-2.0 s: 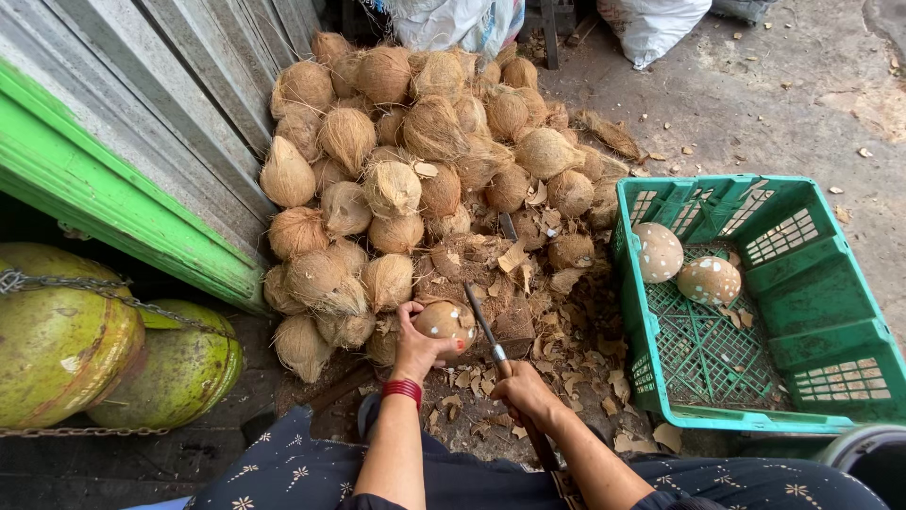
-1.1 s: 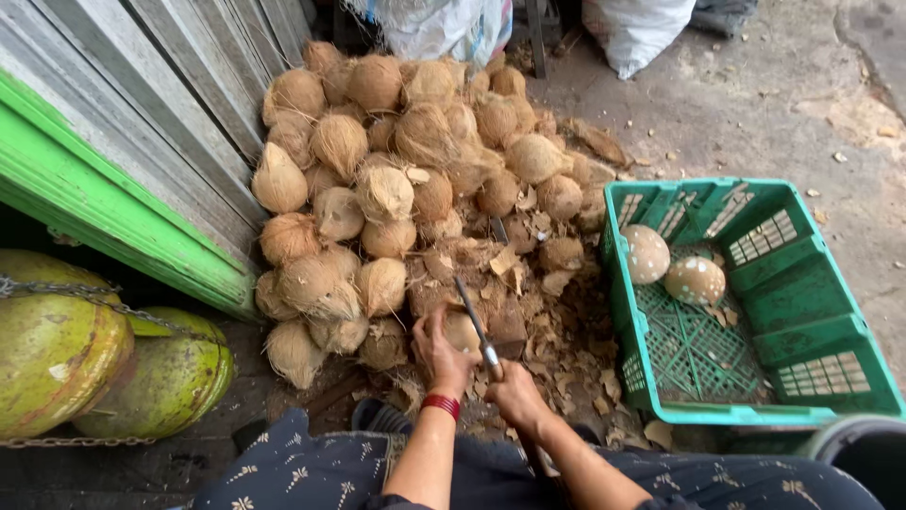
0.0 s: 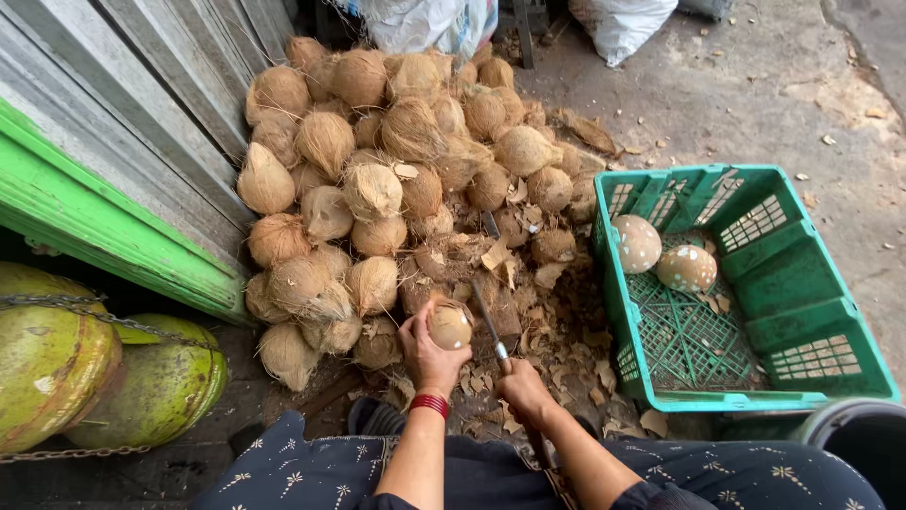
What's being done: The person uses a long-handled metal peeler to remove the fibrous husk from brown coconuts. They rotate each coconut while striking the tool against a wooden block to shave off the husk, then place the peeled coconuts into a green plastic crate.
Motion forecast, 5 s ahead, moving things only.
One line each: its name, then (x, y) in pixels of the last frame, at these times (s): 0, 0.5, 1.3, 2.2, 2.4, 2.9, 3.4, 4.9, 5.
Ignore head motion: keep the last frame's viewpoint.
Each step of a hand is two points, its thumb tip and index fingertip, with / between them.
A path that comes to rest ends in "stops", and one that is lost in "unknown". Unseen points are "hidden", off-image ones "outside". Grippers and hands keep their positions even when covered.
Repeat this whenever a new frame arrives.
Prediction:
peeled coconut with white spots: (447, 326) (431, 321) (437, 312) (443, 325) (444, 318) (415, 304) (316, 305) hidden outside
left hand: (471, 352)/(435, 304) (418, 324)/(424, 316) (461, 325)/(424, 278) (460, 357)/(438, 298) (458, 354)/(437, 298) (437, 326)/(401, 283) (344, 309)/(296, 285) unknown

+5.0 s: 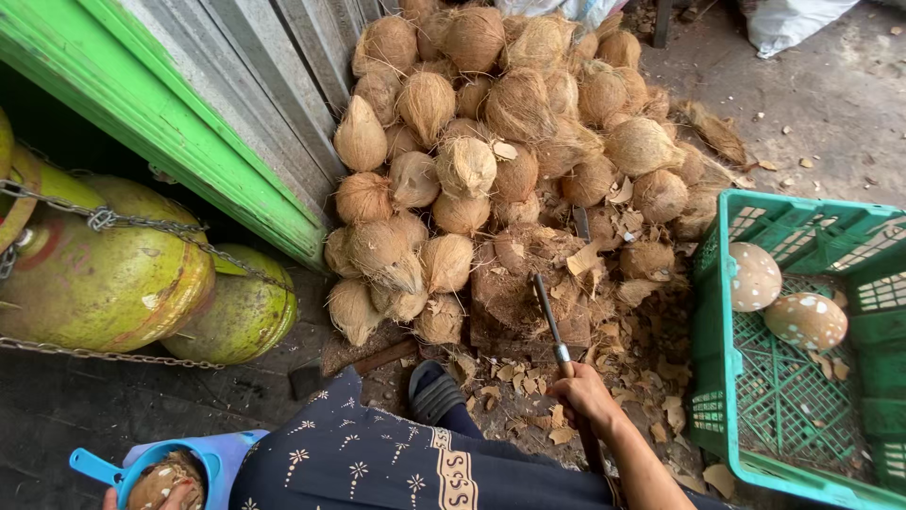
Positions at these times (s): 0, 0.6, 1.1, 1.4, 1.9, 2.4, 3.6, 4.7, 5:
long-handled metal blade: (562, 354) (564, 355) (559, 355) (558, 358) (561, 292) (585, 340) (587, 349) (564, 360) (570, 337)
pale rough-husked coconut: (466, 166) (466, 166) (466, 166) (467, 153) (457, 172) (357, 223) stops
tan husked coconut: (462, 211) (462, 211) (462, 211) (462, 211) (462, 211) (462, 211) (481, 236) (508, 310) (511, 305)
left hand: (181, 464)/(133, 473) (182, 457)/(148, 464) (250, 311)/(219, 289) (489, 143)/(447, 95) (469, 177)/(435, 157) (487, 193)/(468, 145) (490, 245)/(458, 198) (534, 345)/(491, 265) (533, 339)/(492, 266)
right hand: (552, 391)/(557, 391) (555, 392)/(557, 391) (549, 390)/(554, 387) (550, 397)/(558, 389) (552, 322)/(557, 318) (578, 373)/(586, 369) (576, 379)/(581, 373) (552, 384)/(563, 380) (558, 374)/(570, 374)

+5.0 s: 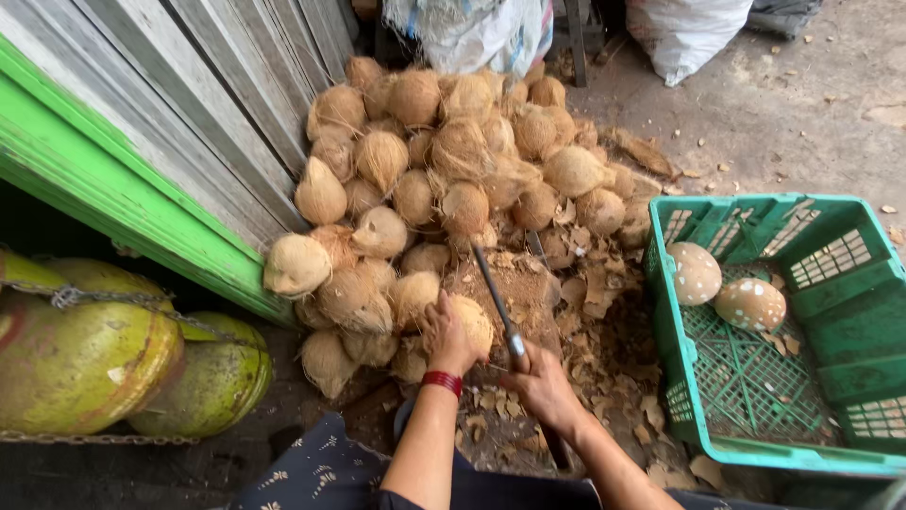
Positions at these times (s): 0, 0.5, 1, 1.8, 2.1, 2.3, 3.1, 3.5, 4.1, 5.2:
long-handled metal blade: (515, 346) (531, 370) (570, 307) (532, 363) (551, 319) (513, 366) (522, 376) (523, 349) (528, 363) (535, 356)
tan husked coconut: (463, 327) (465, 337) (477, 324) (470, 324) (462, 331) (457, 337) (461, 350) (471, 334) (473, 326) (422, 262)
left hand: (488, 356)/(440, 293) (476, 364)/(463, 300) (491, 354)/(471, 293) (490, 357)/(479, 299) (487, 341)/(448, 296) (483, 346)/(446, 299) (466, 322)/(439, 307) (496, 368)/(458, 304) (502, 350)/(470, 299) (419, 283)/(384, 242)
right hand: (510, 384)/(520, 381) (526, 404)/(527, 399) (553, 341)/(553, 345) (509, 401)/(510, 395) (534, 361)/(537, 354) (510, 403)/(507, 395) (516, 402)/(521, 398) (524, 384)/(523, 382) (523, 375)/(526, 381) (531, 392)/(533, 388)

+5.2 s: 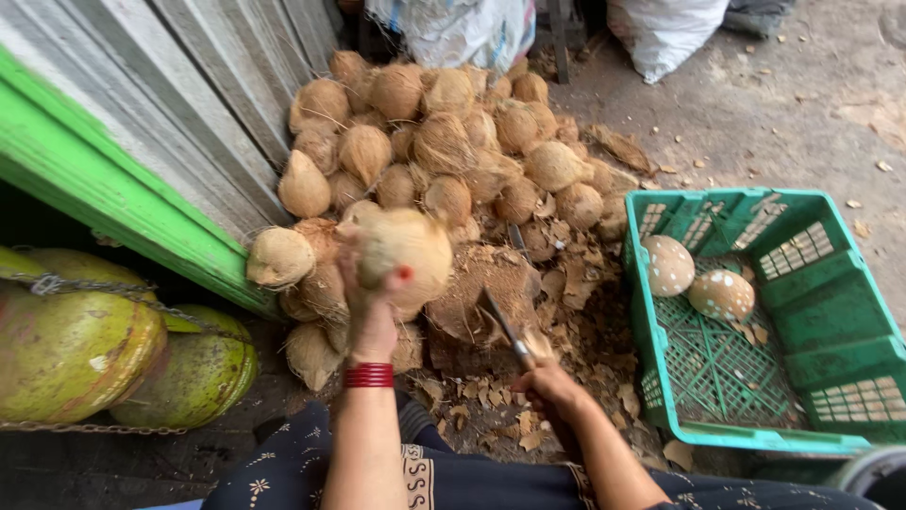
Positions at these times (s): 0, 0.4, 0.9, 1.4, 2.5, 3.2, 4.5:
long-handled metal blade: (521, 350) (522, 348) (505, 363) (504, 357) (502, 365) (497, 362) (526, 356)
tan husked coconut: (403, 259) (458, 320) (450, 327) (452, 331) (462, 318) stops
left hand: (400, 280)/(366, 239) (475, 352)/(444, 295) (462, 361)/(437, 292) (463, 362)/(439, 300) (474, 356)/(451, 287) (477, 357)/(452, 287) (478, 355)/(461, 291)
right hand: (517, 386)/(519, 381) (510, 389)/(521, 381) (494, 377)/(499, 382) (490, 380)/(498, 379) (497, 402)/(501, 397) (501, 404)/(504, 395) (517, 399)/(513, 394)

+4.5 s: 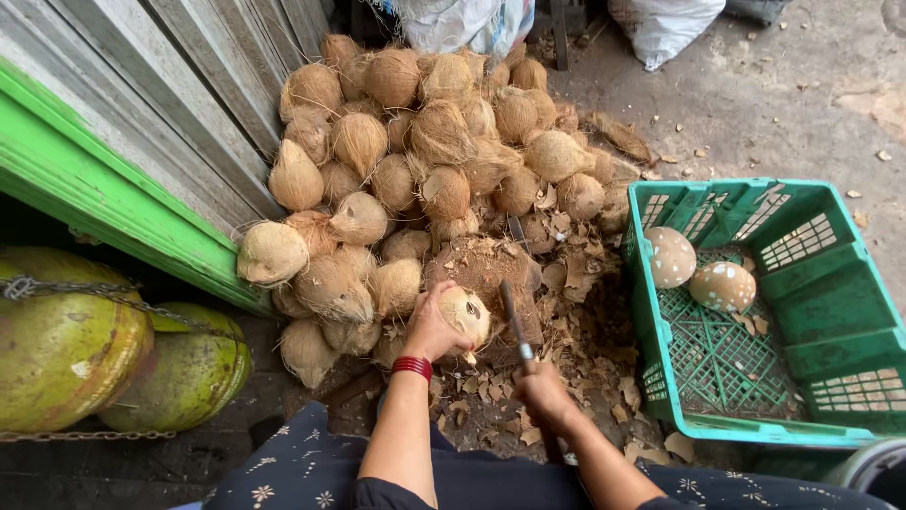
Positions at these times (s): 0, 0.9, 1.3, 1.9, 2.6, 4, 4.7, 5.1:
long-handled metal blade: (525, 353) (504, 365) (527, 353) (506, 358) (502, 349) (493, 354) (500, 361) (506, 356)
tan husked coconut: (460, 317) (460, 320) (458, 322) (456, 320) (458, 322) (444, 317) (442, 325) (450, 320)
left hand: (477, 352)/(459, 287) (474, 346)/(453, 282) (479, 353)/(446, 282) (475, 350)/(448, 285) (478, 345)/(448, 285) (462, 349)/(436, 289) (462, 357)/(427, 297) (471, 345)/(439, 291)
right hand: (516, 397)/(512, 391) (503, 384)/(502, 380) (515, 389)/(516, 381) (499, 394)/(504, 387) (492, 383)/(499, 377) (490, 391)/(496, 385) (493, 401)/(496, 391) (496, 373)/(498, 372)

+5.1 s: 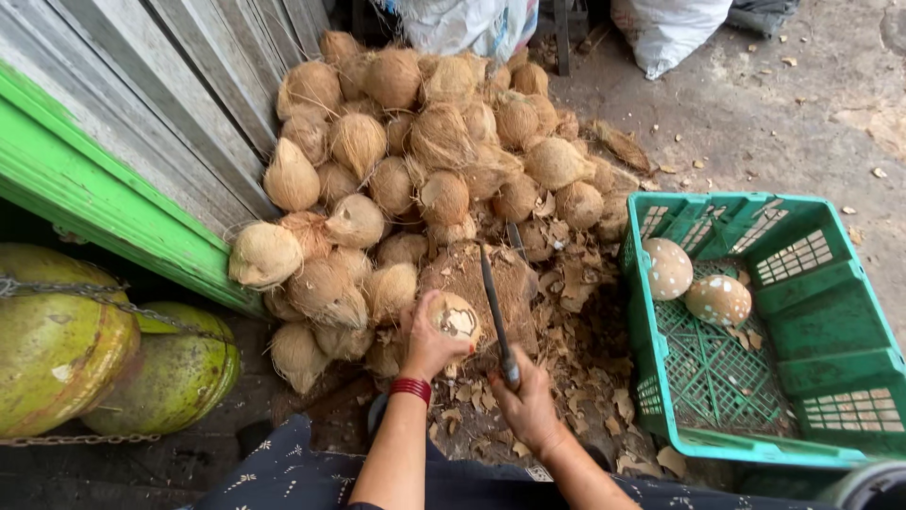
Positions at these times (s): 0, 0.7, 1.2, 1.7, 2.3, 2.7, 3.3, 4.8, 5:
long-handled metal blade: (507, 360) (496, 356) (496, 354) (507, 348) (491, 359) (499, 328) (497, 333) (502, 345) (511, 349)
right hand: (496, 376)/(499, 376) (493, 388)/(490, 385) (482, 389)/(487, 383) (490, 388)/(496, 384) (483, 390)/(491, 385) (491, 361)/(496, 363) (494, 376)/(498, 373) (496, 374)/(499, 370) (503, 388)/(502, 383)

